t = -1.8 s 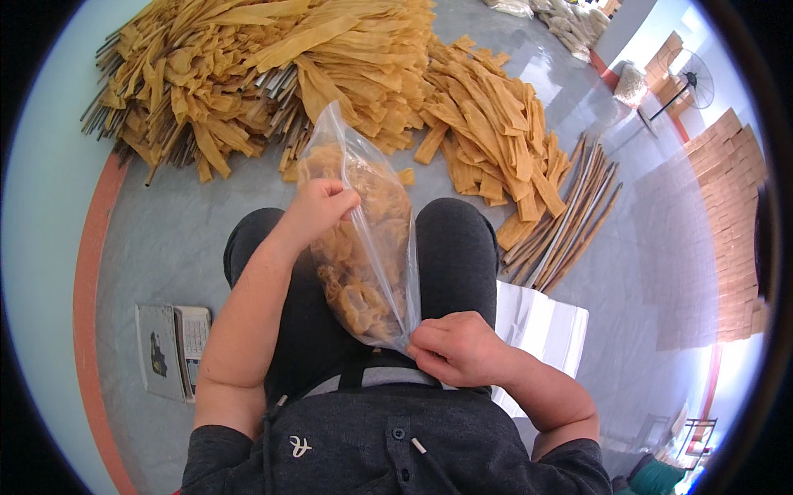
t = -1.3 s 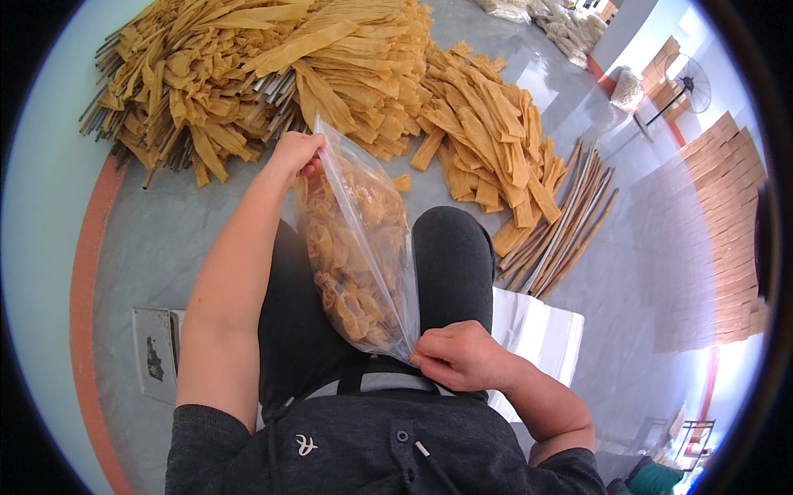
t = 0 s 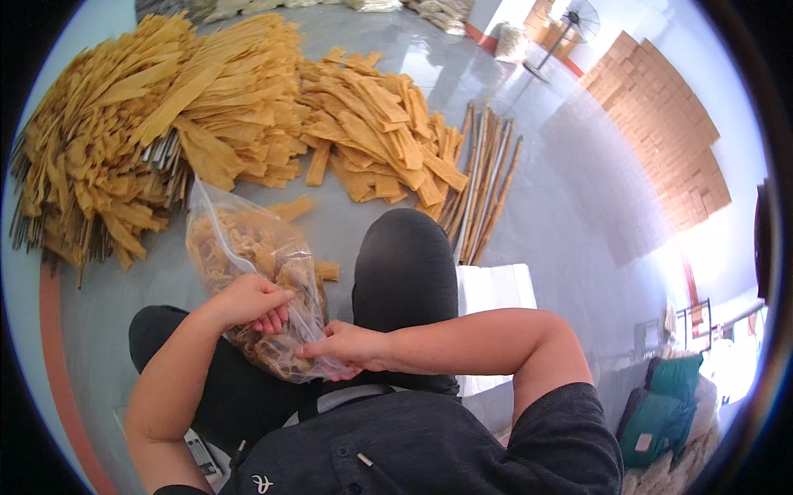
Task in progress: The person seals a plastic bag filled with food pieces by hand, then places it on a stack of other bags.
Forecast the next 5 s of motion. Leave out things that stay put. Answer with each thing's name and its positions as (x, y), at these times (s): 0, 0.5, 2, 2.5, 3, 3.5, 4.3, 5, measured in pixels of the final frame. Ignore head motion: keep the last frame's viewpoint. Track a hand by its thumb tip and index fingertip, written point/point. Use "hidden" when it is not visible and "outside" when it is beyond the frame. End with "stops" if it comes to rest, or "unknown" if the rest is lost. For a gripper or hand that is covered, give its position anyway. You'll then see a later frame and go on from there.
clear zip bag filled with dried tofu skin pieces: (258, 275) (313, 228) (536, 240) stops
empty clear zip bag: hidden hidden hidden hidden (469, 325) (470, 328) (506, 307) (310, 177)
left hand: (292, 295)/(283, 319) (188, 222)/(198, 234) (270, 253)/(273, 260) (217, 213)/(220, 216) (306, 204)/(308, 204) (485, 236)/(485, 236) (466, 259)/(457, 259) (237, 145)/(259, 144)
right hand: (296, 345)/(315, 359) (284, 200)/(293, 215) (496, 248)/(493, 248) (482, 245)/(482, 254) (411, 325)/(432, 318) (431, 323)/(434, 325) (500, 285)/(498, 287) (298, 183)/(298, 180)

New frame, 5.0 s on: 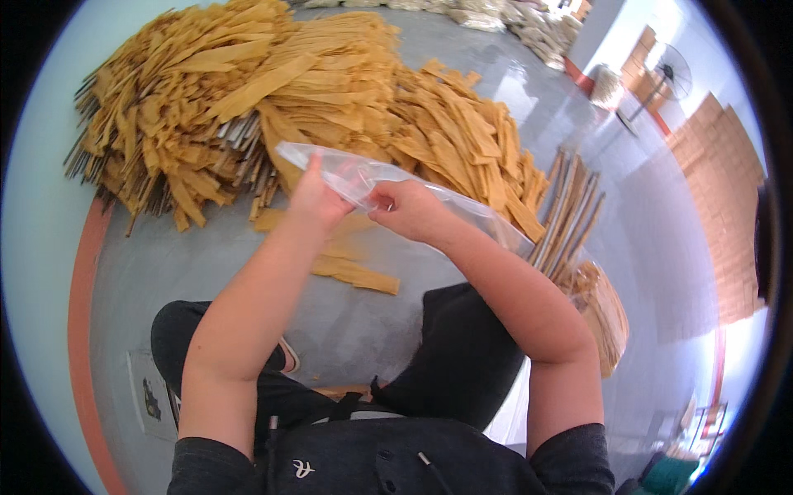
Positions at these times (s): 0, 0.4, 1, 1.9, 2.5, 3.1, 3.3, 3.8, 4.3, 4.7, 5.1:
empty clear zip bag: (390, 210) (279, 240) (302, 261) (309, 275) (309, 275) (309, 273) (302, 276) (300, 282) (308, 280) (316, 279) (315, 274)
left hand: (319, 153)/(343, 156) (249, 182)/(257, 174) (321, 211)/(320, 204) (333, 230)/(336, 238) (339, 232)/(340, 248) (337, 239)/(333, 257) (348, 257)/(342, 270) (335, 239)/(328, 230) (308, 224)/(317, 215) (318, 221)/(320, 223) (327, 258)/(326, 261)
right hand: (376, 212)/(377, 207) (319, 218)/(324, 221) (333, 206)/(336, 214) (337, 235)/(346, 241) (343, 238)/(346, 247) (359, 226)/(368, 225) (347, 233)/(349, 231) (352, 235)/(352, 232) (364, 215)/(368, 207) (373, 193)/(380, 195) (376, 187)/(380, 183)

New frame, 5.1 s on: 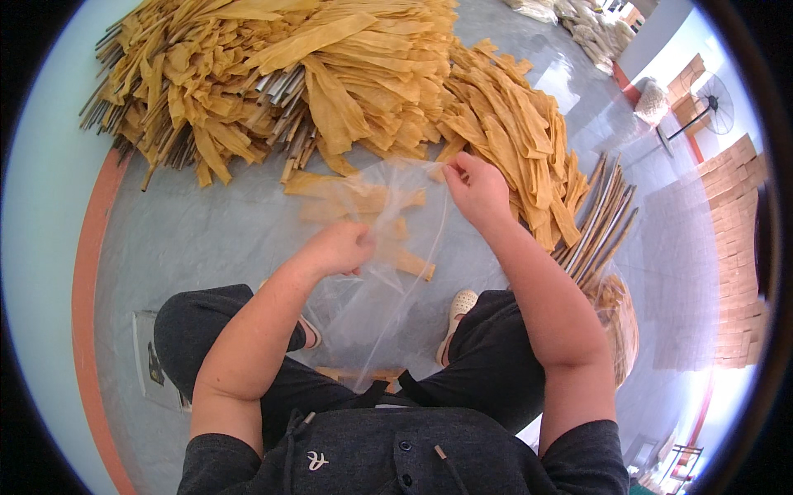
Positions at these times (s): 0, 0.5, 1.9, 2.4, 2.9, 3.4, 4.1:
empty clear zip bag: (362, 260) (321, 259) (339, 211) (334, 210) (328, 214) (347, 212) (352, 180)
left hand: (374, 241)/(370, 243) (361, 204)/(362, 203) (344, 181)/(346, 186) (329, 181)/(315, 174) (372, 211)/(369, 224) (320, 172)/(322, 175) (451, 286)/(472, 264)
right hand: (442, 172)/(445, 168) (377, 267)/(349, 248) (376, 289)/(364, 273) (381, 259)/(380, 253) (385, 255)/(372, 249) (385, 278)/(367, 269) (388, 245)/(382, 195)

